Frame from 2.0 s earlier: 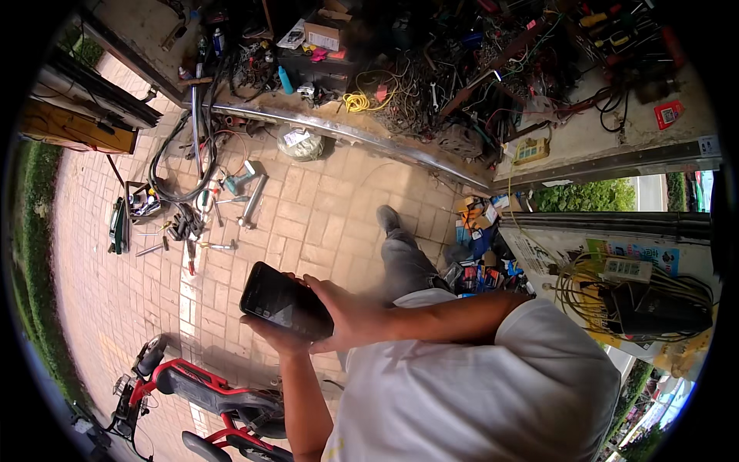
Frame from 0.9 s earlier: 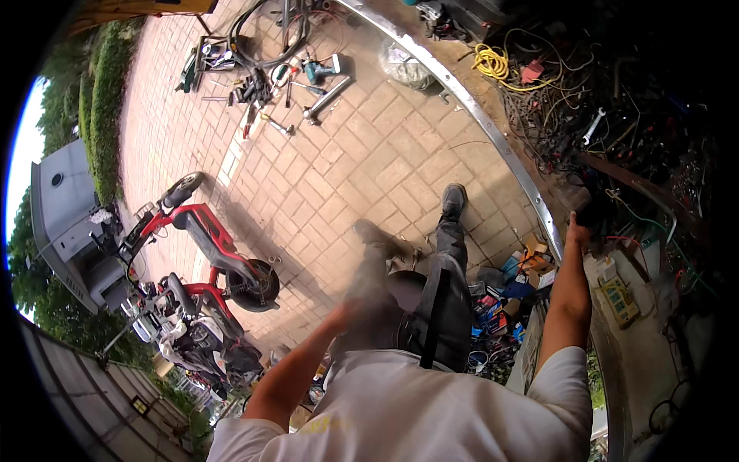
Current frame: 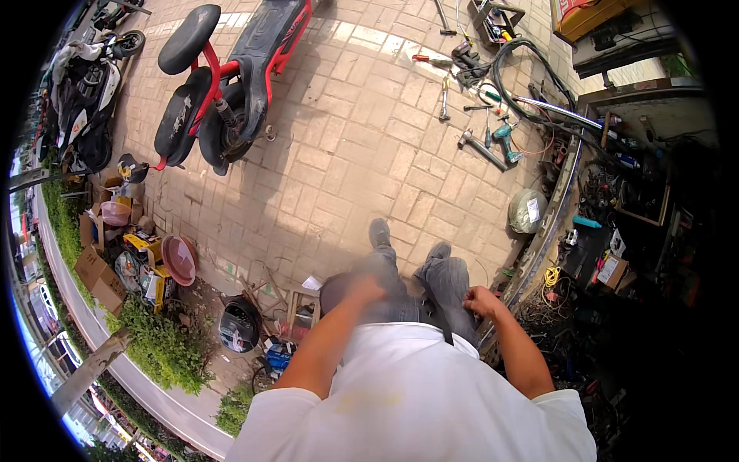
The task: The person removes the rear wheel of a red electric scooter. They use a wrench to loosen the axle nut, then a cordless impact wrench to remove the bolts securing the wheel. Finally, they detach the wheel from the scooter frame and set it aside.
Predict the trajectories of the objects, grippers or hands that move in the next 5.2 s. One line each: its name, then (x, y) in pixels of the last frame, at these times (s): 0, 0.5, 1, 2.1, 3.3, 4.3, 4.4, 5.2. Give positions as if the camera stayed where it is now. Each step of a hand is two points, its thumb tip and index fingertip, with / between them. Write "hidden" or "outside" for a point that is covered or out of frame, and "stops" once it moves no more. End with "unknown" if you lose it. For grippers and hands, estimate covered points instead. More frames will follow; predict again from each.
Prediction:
left hand: (393, 296)/(375, 278) (339, 243)/(329, 245) (322, 217)/(314, 225) (315, 346)/(322, 347) (413, 215)/(410, 207) (575, 288)/(576, 292) (578, 291)/(579, 295) (578, 285)/(577, 289)
right hand: (463, 306)/(466, 304) (432, 225)/(434, 225) (463, 193)/(464, 195) (280, 243)/(290, 238) (412, 358)/(406, 359) (515, 374)/(514, 371) (514, 370)/(513, 369) (520, 370)/(514, 374)

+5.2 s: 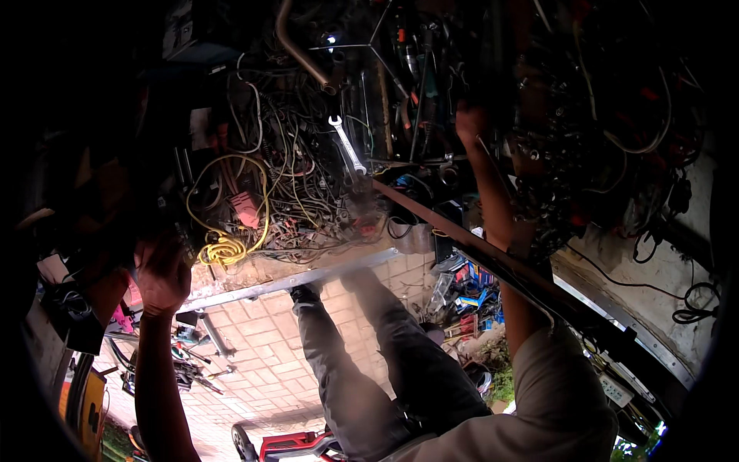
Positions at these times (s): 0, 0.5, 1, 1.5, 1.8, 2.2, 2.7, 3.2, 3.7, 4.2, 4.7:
left hand: (177, 262)/(180, 246) (198, 245)/(188, 235) (207, 238)/(202, 218) (177, 258)/(179, 245) (176, 260)/(177, 247) stops
right hand: (451, 94)/(464, 96) (416, 79)/(423, 75) (405, 88)/(417, 76) (457, 103)/(470, 92) (458, 107)/(471, 94) (425, 117)/(449, 93) (410, 147)/(418, 122) (460, 129)/(466, 121) (489, 128)/(497, 120) (497, 126)/(505, 122) (471, 128)/(466, 132)

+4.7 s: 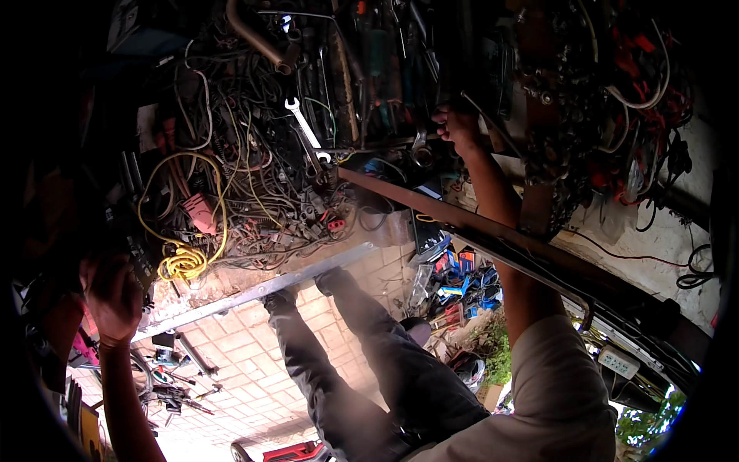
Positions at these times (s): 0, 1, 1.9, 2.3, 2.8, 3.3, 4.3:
large dark combination wrench: (430, 60) (432, 70) (427, 83) (415, 78) (451, 205) (469, 355) outside
left hand: (126, 281)/(123, 266) (125, 278)/(124, 267) (126, 276)/(125, 263) (129, 273)/(126, 266) (163, 272)/(147, 253) (363, 446)/(353, 441) outside
right hand: (442, 106)/(437, 111) (434, 80)/(436, 87) (404, 113)/(404, 101) (410, 100)/(411, 89) (516, 174)/(504, 169) (493, 388)/(489, 379) (338, 331)/(345, 322)

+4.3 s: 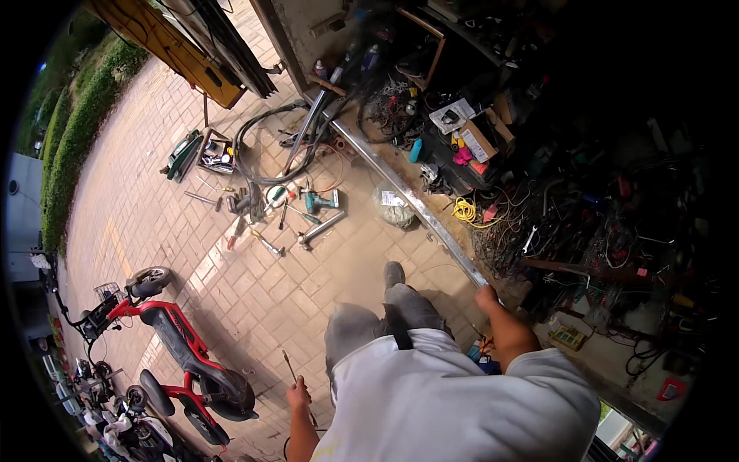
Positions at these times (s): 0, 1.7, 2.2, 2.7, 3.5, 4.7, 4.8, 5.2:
large dark combination wrench: (294, 379) (280, 296) (257, 286) (247, 428) (225, 385) (256, 396) stops
chrome deep socket: hidden hidden (271, 273) (262, 419) outside outside stops
left hand: (301, 377)/(305, 388) (284, 288)/(293, 305) (254, 280)/(266, 276) (242, 429)/(248, 419) outside (211, 459)/(214, 461) stops
right hand: (475, 294)/(478, 296) (464, 103)/(467, 100) (263, 265)/(261, 267) (267, 426)/(258, 413) (224, 385)/(231, 389) (259, 401)/(262, 397) (260, 401)/(262, 396) (265, 400)/(265, 394)

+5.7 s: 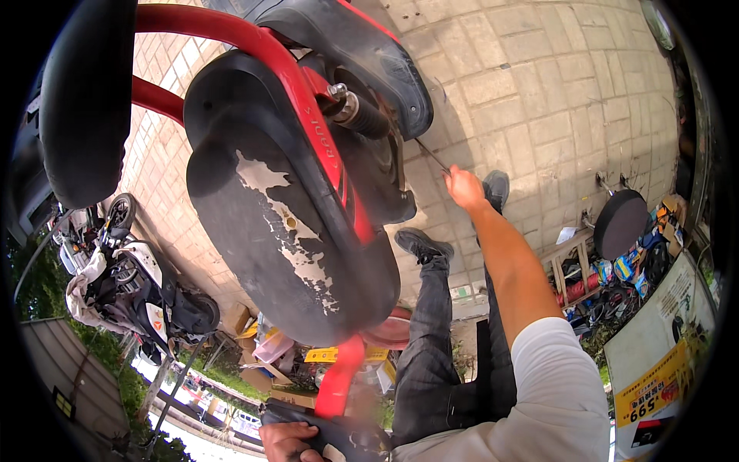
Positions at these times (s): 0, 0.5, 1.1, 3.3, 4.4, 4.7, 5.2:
large dark combination wrench: (436, 161) (449, 152) (449, 159) (430, 108) (438, 129) stops
left hand: (311, 448)/(310, 443) (310, 433)/(309, 435) (307, 438)/(305, 437) outside outside/(301, 459) outside outside
right hand: (444, 173)/(454, 176) (447, 155)/(450, 155) (461, 177)/(467, 175) (445, 115)/(441, 104) (435, 130)/(438, 131) (430, 126)/(431, 127) (436, 141)/(427, 118)

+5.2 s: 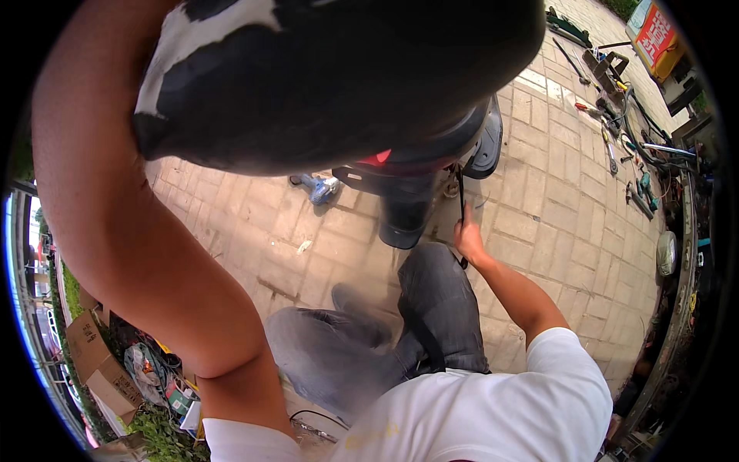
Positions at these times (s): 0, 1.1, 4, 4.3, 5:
large dark combination wrench: (463, 214) (489, 201) (472, 192) (477, 220) (479, 212)
chrome deep socket: hidden hidden hidden (183, 180) (422, 317)
right hand: (461, 222)/(467, 201) (484, 201)/(481, 205) (471, 194)/(472, 194) (466, 196)/(467, 204) (463, 185)/(460, 189)

